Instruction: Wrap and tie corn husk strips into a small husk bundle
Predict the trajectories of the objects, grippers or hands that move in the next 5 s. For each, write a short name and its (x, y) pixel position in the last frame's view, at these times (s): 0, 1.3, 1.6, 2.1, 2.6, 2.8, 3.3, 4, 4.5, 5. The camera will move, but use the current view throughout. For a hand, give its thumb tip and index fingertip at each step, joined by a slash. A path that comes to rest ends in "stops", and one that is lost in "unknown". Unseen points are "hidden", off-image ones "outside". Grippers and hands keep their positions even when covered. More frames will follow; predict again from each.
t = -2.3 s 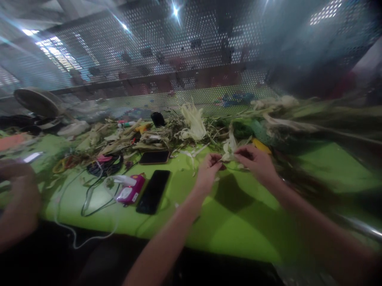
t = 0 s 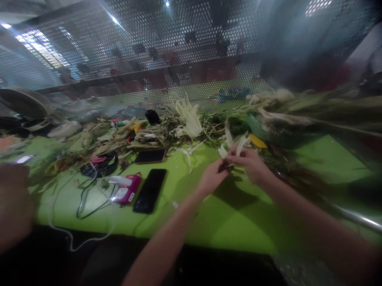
left hand: (231, 169)/(233, 164) (226, 162)/(229, 167) (225, 159)/(226, 166) (219, 155)/(218, 164) (224, 159)/(221, 164) (221, 160)/(219, 163) (231, 168)/(234, 172) (219, 156)/(222, 155) (220, 156)/(222, 158) (217, 156)/(219, 157)
right hand: (226, 158)/(230, 157) (231, 146)/(228, 153) (225, 155)/(224, 151) (223, 162)/(223, 156) (226, 154)/(229, 159) (226, 152)/(232, 166) (229, 156)/(230, 156) (223, 155)/(224, 160) (224, 156)/(226, 159) (221, 159)/(224, 161)

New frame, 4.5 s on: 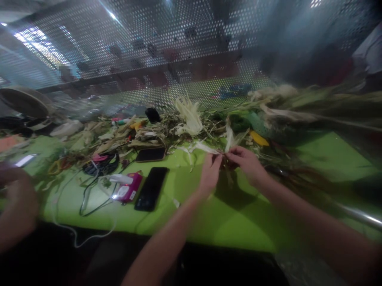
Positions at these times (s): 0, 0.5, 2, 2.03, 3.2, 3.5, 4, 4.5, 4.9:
small pale corn husk bundle: (223, 154) (221, 155) (229, 154) (229, 154) (230, 153) (228, 155) (220, 161) (214, 162) (214, 163)
left hand: (221, 154)/(223, 156) (217, 154)/(220, 155) (224, 159)/(224, 159) (224, 158)/(224, 159) (230, 163)/(229, 167) (226, 159)/(224, 163) (220, 154)/(218, 159) (216, 153)/(214, 156) (217, 153)/(215, 157)
right hand: (224, 154)/(227, 157) (222, 157)/(225, 159) (231, 149)/(234, 152) (231, 149)/(235, 152) (226, 154)/(230, 155) (229, 147)/(229, 153) (222, 160)/(226, 163) (222, 172)/(211, 174) (218, 177)/(210, 178)

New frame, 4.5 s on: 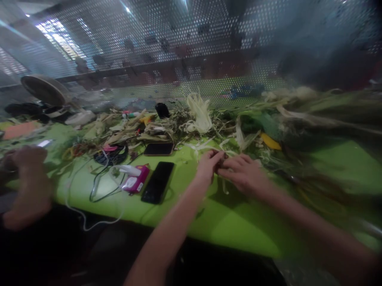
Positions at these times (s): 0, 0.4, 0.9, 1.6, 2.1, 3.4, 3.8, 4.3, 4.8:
small pale corn husk bundle: (223, 161) (222, 162) (231, 156) (227, 157) (230, 157) (225, 159) (226, 159) (232, 161) (230, 162)
left hand: (226, 152)/(222, 155) (226, 153)/(224, 156) (234, 158)/(232, 159) (226, 157)/(224, 159) (230, 161)/(230, 161) unknown
right hand: (230, 172)/(218, 173) (225, 177)/(217, 177) (235, 155)/(238, 157) (233, 161)/(235, 153) (237, 155)/(232, 150) (236, 158)/(231, 155) (234, 160)/(232, 160) (235, 155)/(235, 155) (232, 164)/(227, 162)

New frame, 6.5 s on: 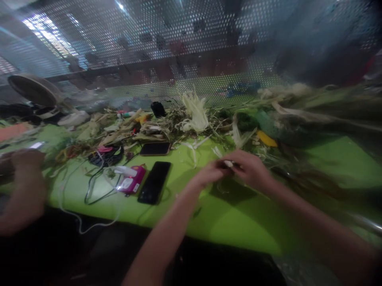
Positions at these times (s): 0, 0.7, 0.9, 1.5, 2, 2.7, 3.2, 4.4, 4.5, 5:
small pale corn husk bundle: (227, 163) (223, 158) (223, 158) (225, 156) (226, 158) (226, 158) (227, 156) (229, 156) stops
left hand: (232, 173)/(231, 172) (227, 169)/(225, 166) (224, 166)/(222, 158) (224, 163)/(223, 154) (226, 163)/(224, 154) (225, 162)/(223, 153) (223, 164)/(224, 152) (225, 160)/(227, 155) stops
right hand: (230, 164)/(221, 161) (231, 162)/(226, 160) (231, 160)/(226, 160) (233, 159)/(229, 160) (233, 159)/(230, 160) (231, 162)/(228, 159) (234, 159)/(230, 158) (234, 155)/(234, 152) stops

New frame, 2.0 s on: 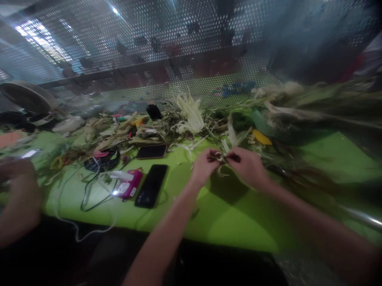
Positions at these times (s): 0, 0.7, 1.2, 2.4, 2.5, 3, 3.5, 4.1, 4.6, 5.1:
right hand: (229, 159)/(226, 160) (227, 162)/(224, 159) (230, 159)/(226, 158) (230, 155)/(229, 152) (230, 155)/(230, 151) (231, 154)/(231, 150) (231, 155)/(226, 153) (229, 160)/(221, 153) (229, 158)/(228, 153) (227, 152)/(227, 158)

